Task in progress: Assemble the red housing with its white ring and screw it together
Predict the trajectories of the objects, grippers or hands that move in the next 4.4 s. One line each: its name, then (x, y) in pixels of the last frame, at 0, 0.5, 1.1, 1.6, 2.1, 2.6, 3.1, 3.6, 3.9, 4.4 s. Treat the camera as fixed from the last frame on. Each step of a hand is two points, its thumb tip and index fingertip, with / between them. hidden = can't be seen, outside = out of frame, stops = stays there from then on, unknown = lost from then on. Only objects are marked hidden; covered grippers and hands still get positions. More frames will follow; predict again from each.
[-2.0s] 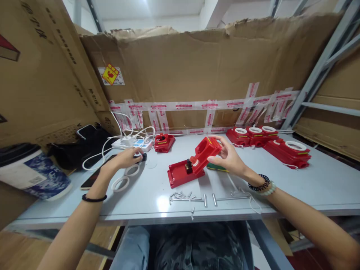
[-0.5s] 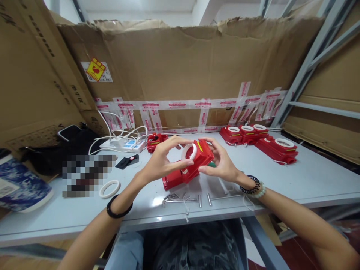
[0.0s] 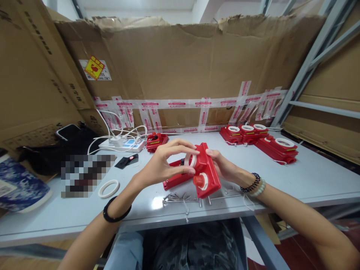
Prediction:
red housing cover with yellow label: (205, 170) (202, 166) (200, 159) (201, 164) (200, 163) (201, 163) (200, 168) (198, 169) stops
left hand: (196, 173)/(200, 151) (194, 167)/(195, 145) (192, 163)/(192, 144) (193, 167)/(196, 144) (192, 164)/(192, 143) (193, 165)/(193, 144) (192, 173)/(197, 142) (192, 164)/(192, 139) (190, 167)/(196, 147) (191, 168)/(198, 149)
right hand: (204, 151)/(192, 159) (205, 161)/(196, 144) (201, 172)/(201, 137) (205, 166)/(200, 139) (203, 170)/(201, 139) (204, 172)/(202, 139) (207, 162)/(197, 142) (204, 164)/(195, 144) (206, 163)/(196, 144) (203, 166)/(195, 145)

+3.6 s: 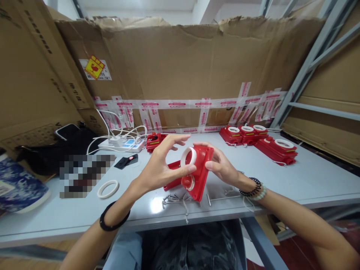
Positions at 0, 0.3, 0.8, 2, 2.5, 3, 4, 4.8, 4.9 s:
red housing cover with yellow label: (198, 170) (199, 170) (197, 171) (197, 165) (198, 163) (202, 162) (200, 161) (207, 175) (209, 174)
left hand: (193, 165)/(192, 140) (190, 168)/(196, 148) (191, 169)/(199, 150) (193, 166)/(198, 146) (193, 167)/(197, 147) (194, 167)/(197, 146) (194, 157)/(191, 147) (198, 177)/(206, 152) (198, 179)/(206, 150)
right hand: (204, 165)/(195, 145) (206, 164)/(197, 144) (203, 167)/(196, 145) (202, 171)/(198, 143) (199, 178)/(200, 142) (197, 181)/(210, 145) (198, 176)/(210, 156) (210, 159)/(199, 153) (210, 153)/(198, 160)

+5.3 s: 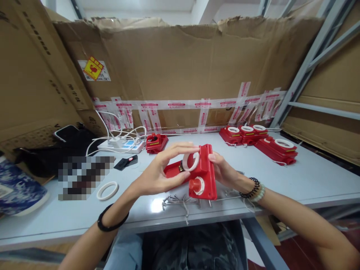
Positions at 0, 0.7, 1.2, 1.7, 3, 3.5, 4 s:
red housing cover with yellow label: (203, 172) (199, 169) (200, 171) (201, 170) hidden (206, 170) (213, 178)
white plastic ring: (191, 160) (189, 157) (190, 160) (190, 161) (193, 159) (195, 161) (198, 171)
left hand: (192, 173)/(200, 150) (189, 165)/(194, 143) (191, 170)/(194, 150) (194, 173)/(194, 155) (192, 170)/(200, 150) (196, 173)/(197, 153) (200, 184)/(208, 161)
right hand: (206, 155)/(196, 156) (204, 159)/(194, 148) (204, 159)/(194, 153) (202, 155)/(195, 155) unknown

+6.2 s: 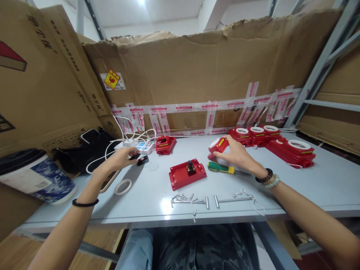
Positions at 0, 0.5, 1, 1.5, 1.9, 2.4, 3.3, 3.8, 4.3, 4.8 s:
red housing cover with yellow label: (219, 148) (219, 149) (219, 149) (219, 149) (211, 142) (209, 142) (187, 162) (189, 168) (189, 169) (188, 162)
white plastic ring: (214, 143) (215, 144) (215, 144) (216, 144) (216, 136) (214, 135) (190, 155) (192, 162) (192, 162) (191, 156)
small black insert: (134, 156) (189, 159) (189, 163) (190, 161) (190, 163) (191, 163) (192, 163) (193, 162) (193, 162) hidden
left hand: (141, 160)/(141, 154) (192, 165)/(196, 159) (193, 171)/(197, 163) (191, 182)/(192, 155) (194, 171)/(195, 160) (194, 171)/(197, 161) (188, 174)/(191, 150) (191, 180)/(194, 155) (191, 180)/(195, 157) (191, 173)/(193, 148)
right hand: (214, 153)/(220, 141) (215, 154)/(222, 142) (215, 154)/(221, 143) (216, 154)/(221, 142) (214, 146)/(219, 134) (214, 148)/(217, 135) (193, 171)/(193, 148) (196, 177)/(191, 166) (197, 177)/(191, 167) (195, 173)/(194, 146)

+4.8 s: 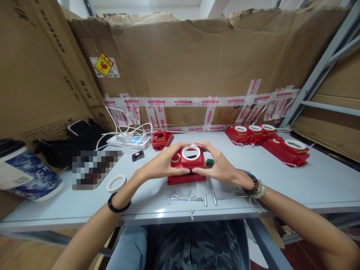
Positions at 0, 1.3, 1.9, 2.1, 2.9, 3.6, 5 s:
red housing cover with yellow label: (187, 159) (201, 136) (200, 139) (199, 139) (193, 147) (186, 165) (187, 166)
white plastic ring: (191, 153) (210, 132) (209, 133) (208, 133) (199, 141) (190, 159) (191, 160)
left hand: (190, 171)/(193, 145) (192, 163)/(194, 156) (191, 165)/(194, 159) (191, 165)/(194, 158) (175, 158)/(170, 149) (192, 175)/(195, 153) (192, 176)/(197, 153)
right hand: (194, 171)/(194, 143) (207, 150)/(216, 129) (206, 151)/(215, 130) (206, 151)/(214, 130) (200, 159)/(202, 137) (195, 175)/(189, 162) (198, 176)/(189, 163)

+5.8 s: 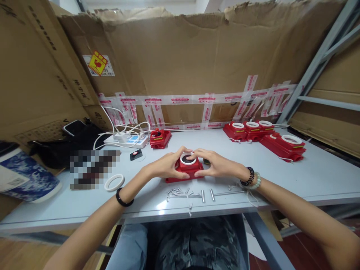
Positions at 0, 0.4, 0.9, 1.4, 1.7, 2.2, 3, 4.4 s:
right hand: (196, 177)/(188, 161) (195, 175)/(186, 161) (195, 174)/(185, 165) (195, 174)/(186, 163) (197, 172)/(189, 158) (192, 168)/(189, 161) (197, 161)/(193, 150) (199, 156)/(211, 156)

